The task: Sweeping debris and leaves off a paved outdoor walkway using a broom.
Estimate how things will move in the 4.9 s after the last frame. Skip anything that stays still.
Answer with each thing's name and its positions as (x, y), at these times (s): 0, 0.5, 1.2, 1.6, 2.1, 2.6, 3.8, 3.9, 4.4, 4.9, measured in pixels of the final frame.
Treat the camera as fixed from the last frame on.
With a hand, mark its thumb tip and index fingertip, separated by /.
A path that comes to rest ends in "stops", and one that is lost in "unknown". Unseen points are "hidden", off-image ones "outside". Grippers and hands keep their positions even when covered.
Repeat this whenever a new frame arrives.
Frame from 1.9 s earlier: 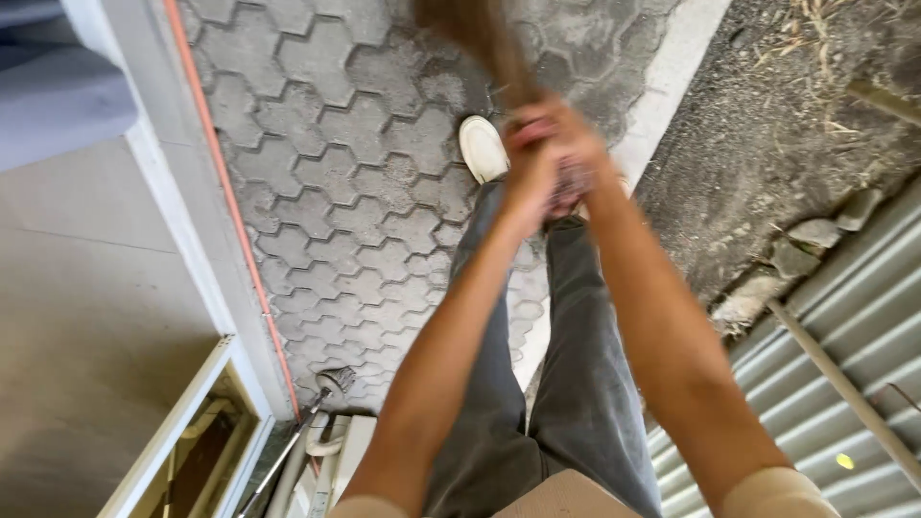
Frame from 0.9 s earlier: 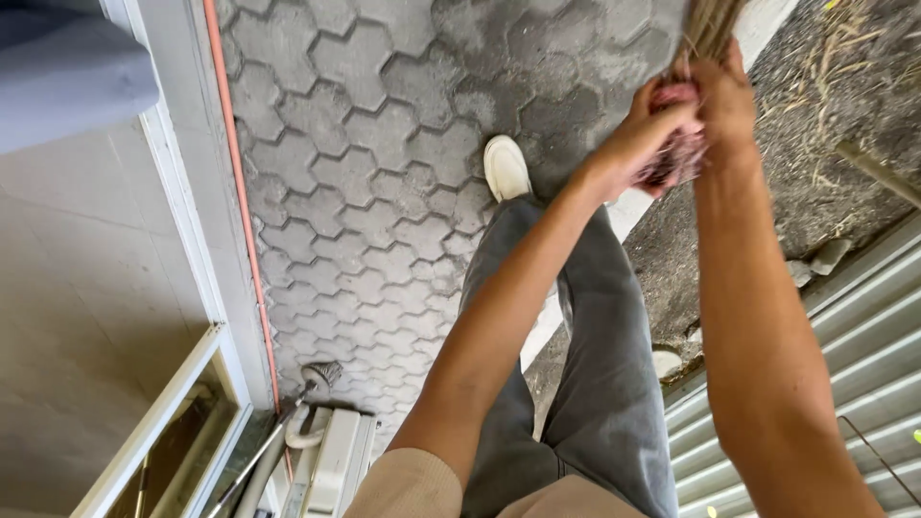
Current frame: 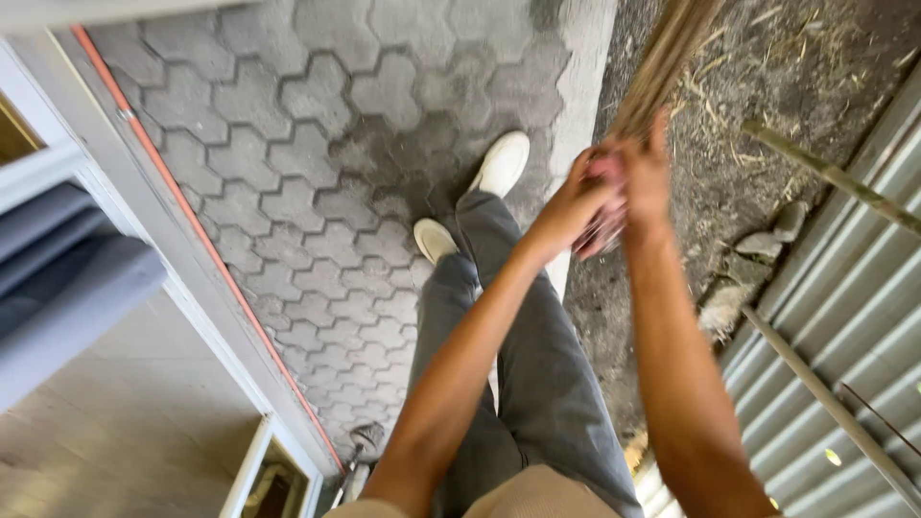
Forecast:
stick broom with pink binding: (651, 89) (536, 65) (451, 117) (647, 278) (633, 352) (670, 259) (723, 215) (729, 215) (792, 95) (747, 151)
left hand: (618, 190)/(606, 149) (575, 131)/(552, 109) (494, 199)/(476, 202) (580, 304)/(553, 250) (634, 376)/(612, 350) (657, 286)/(640, 279) (706, 243)/(704, 234) (706, 234)/(702, 232) (769, 148)/(753, 122) (776, 166)/(744, 150)
right hand: (605, 137)/(649, 105) (549, 92)/(539, 65) (445, 182)/(454, 148) (611, 293)/(644, 285) (620, 360)/(613, 352) (652, 264)/(634, 250) (690, 231)/(682, 225) (696, 222)/(695, 225) (767, 128)/(756, 115) (706, 134)/(691, 144)

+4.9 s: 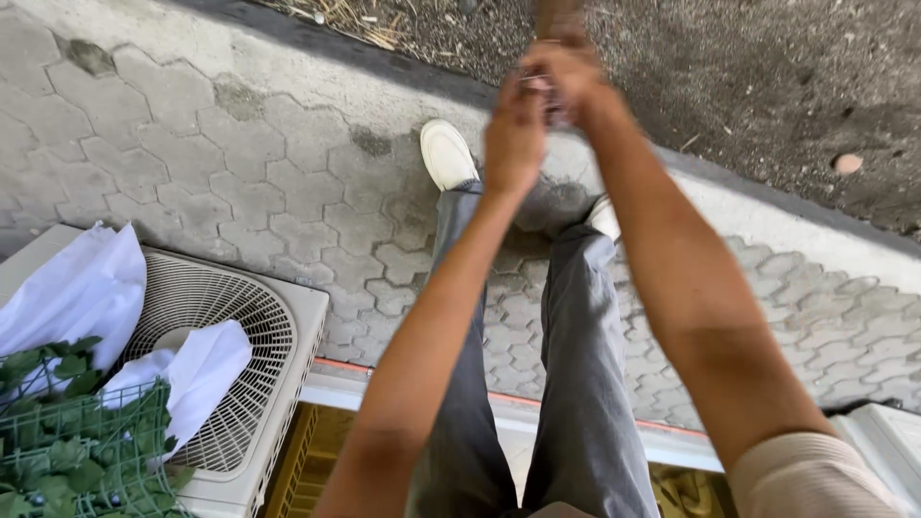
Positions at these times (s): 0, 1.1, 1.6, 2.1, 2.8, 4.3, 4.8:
stick broom with pink binding: (558, 32) (475, 99) (241, 78) outside outside outside outside
left hand: (541, 85)/(527, 76) (406, 212)/(410, 183) (151, 165)/(143, 143) (387, 100)/(371, 79) outside outside outside
right hand: (521, 65)/(542, 63) (482, 162)/(486, 176) (249, 90)/(259, 107) (472, 65)/(472, 57) outside outside outside

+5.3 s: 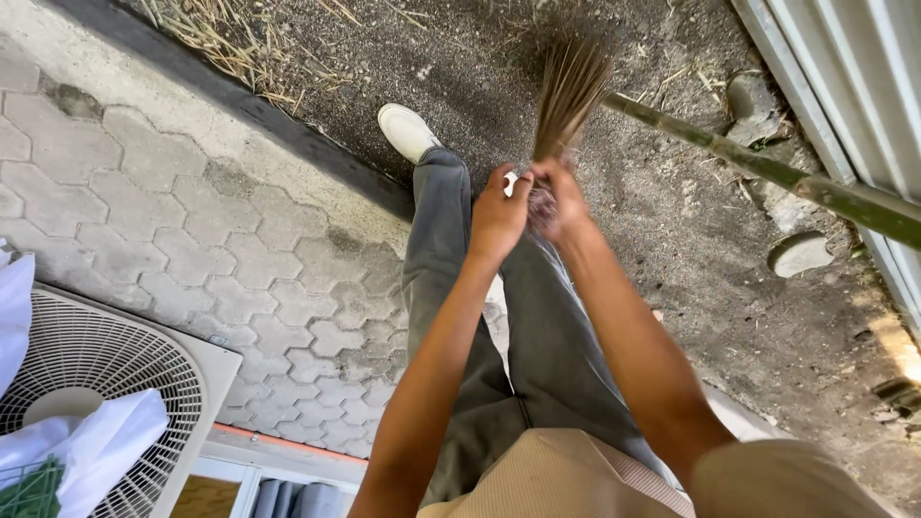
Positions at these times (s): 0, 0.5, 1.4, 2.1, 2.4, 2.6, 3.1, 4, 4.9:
stick broom with pink binding: (558, 127) (542, 107) outside outside outside outside (477, 205) (404, 173) (402, 157)
left hand: (523, 173)/(513, 163) (531, 161)/(528, 152) (367, 23)/(381, 14) outside (93, 27)/outside (253, 103)/(287, 76) (521, 176)/(524, 182) (431, 125)/(428, 140) (377, 101)/(419, 128)
right hand: (528, 168)/(542, 159) (553, 158)/(545, 172) outside outside outside outside (520, 203)/(534, 196) (457, 150)/(450, 130) (442, 128)/(433, 91)

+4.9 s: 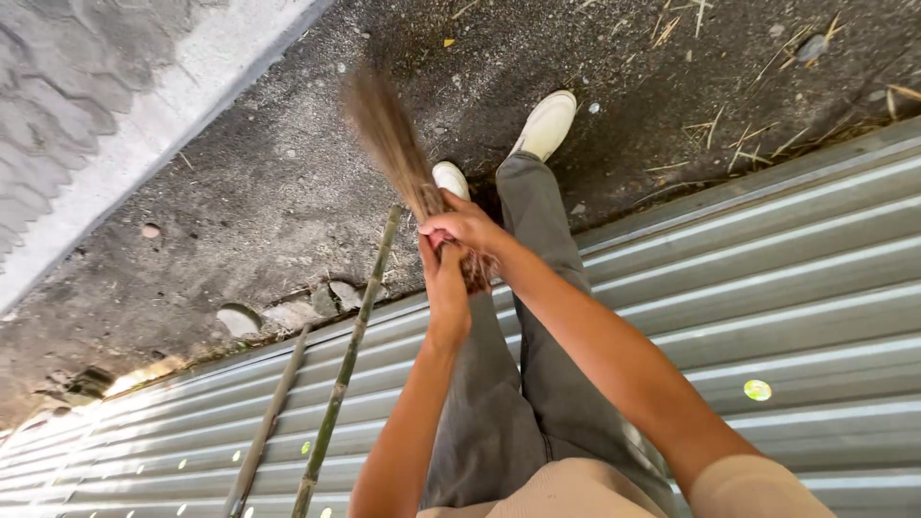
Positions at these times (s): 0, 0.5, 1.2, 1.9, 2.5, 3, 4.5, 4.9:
stick broom with pink binding: (410, 176) (662, 113) (718, 127) (773, 128) (803, 144) (764, 9) (809, 158) (839, 156)
left hand: (472, 235)/(436, 217) (646, 199)/(619, 135) (731, 146)/(707, 103) (829, 181)/(766, 132) (820, 226)/(739, 172) (749, 41)/(738, 6) (775, 72)/(760, 61) (852, 1)/outside
right hand: (429, 228)/(451, 187) (625, 139)/(678, 82) (657, 127)/(677, 90) (754, 130)/(762, 108) (728, 205)/(716, 200) (711, 33)/(692, 16) (817, 146)/(816, 142) (816, 156)/(802, 151)

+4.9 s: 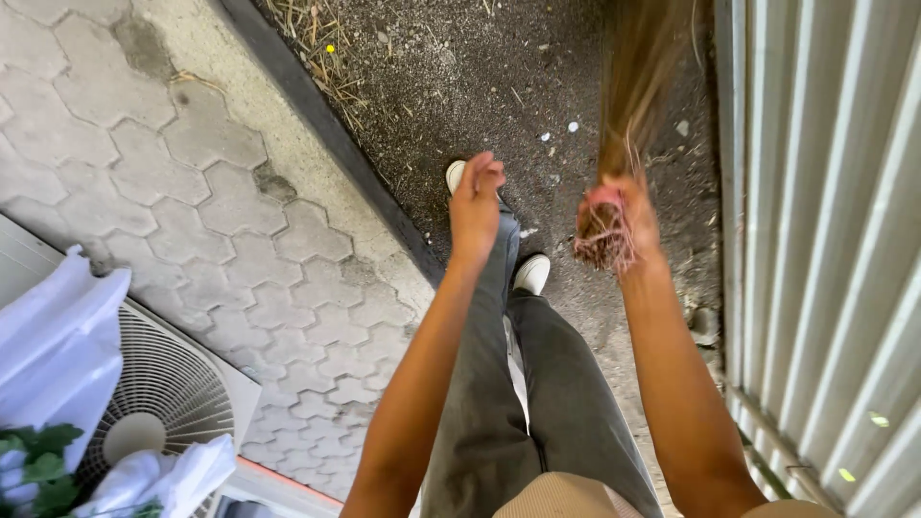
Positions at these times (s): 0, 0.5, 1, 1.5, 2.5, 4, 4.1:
stick broom with pink binding: (623, 137) (403, 88) (543, 10) outside (487, 47) (421, 171) (372, 35)
left hand: (494, 172)/(493, 155) (434, 220)/(431, 199) (463, 175)/(452, 160) (503, 153)/(499, 135) (550, 29)/(530, 29) (467, 136)/(464, 138) (404, 2)/(401, 17)
right hand: (614, 163)/(602, 187) (384, 69)/(395, 55) outside (538, 9)/outside (529, 18)/(532, 31) (462, 141)/(480, 167) (409, 44)/(425, 67)

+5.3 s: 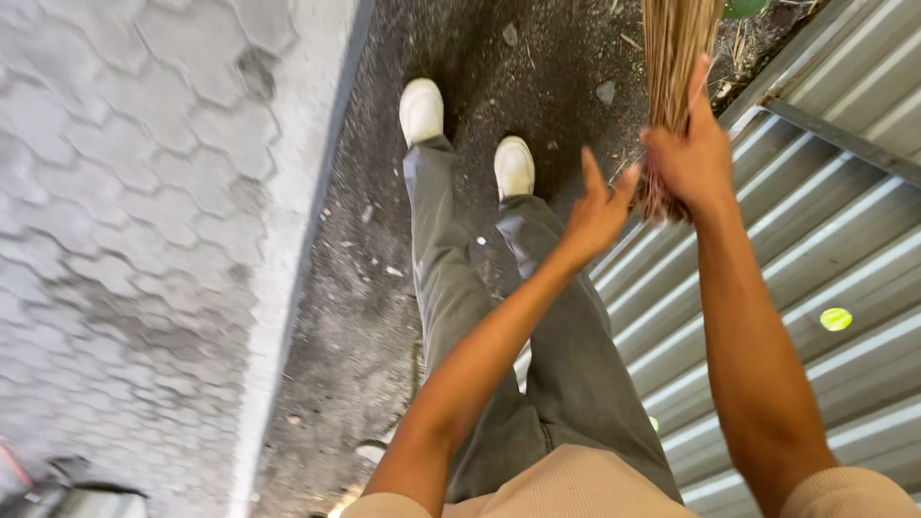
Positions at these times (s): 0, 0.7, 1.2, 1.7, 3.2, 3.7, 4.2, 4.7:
stick broom with pink binding: (673, 94) (574, 11) (602, 257) outside outside outside outside outside
left hand: (633, 169)/(585, 147) (564, 72)/(574, 44) (575, 255)/(560, 244) (343, 87)/(349, 65) outside outside outside outside
right hand: (649, 135)/(704, 61) (561, 58)/(535, 66) (602, 254)/(582, 254) (586, 69)/(631, 23) outside outside outside outside

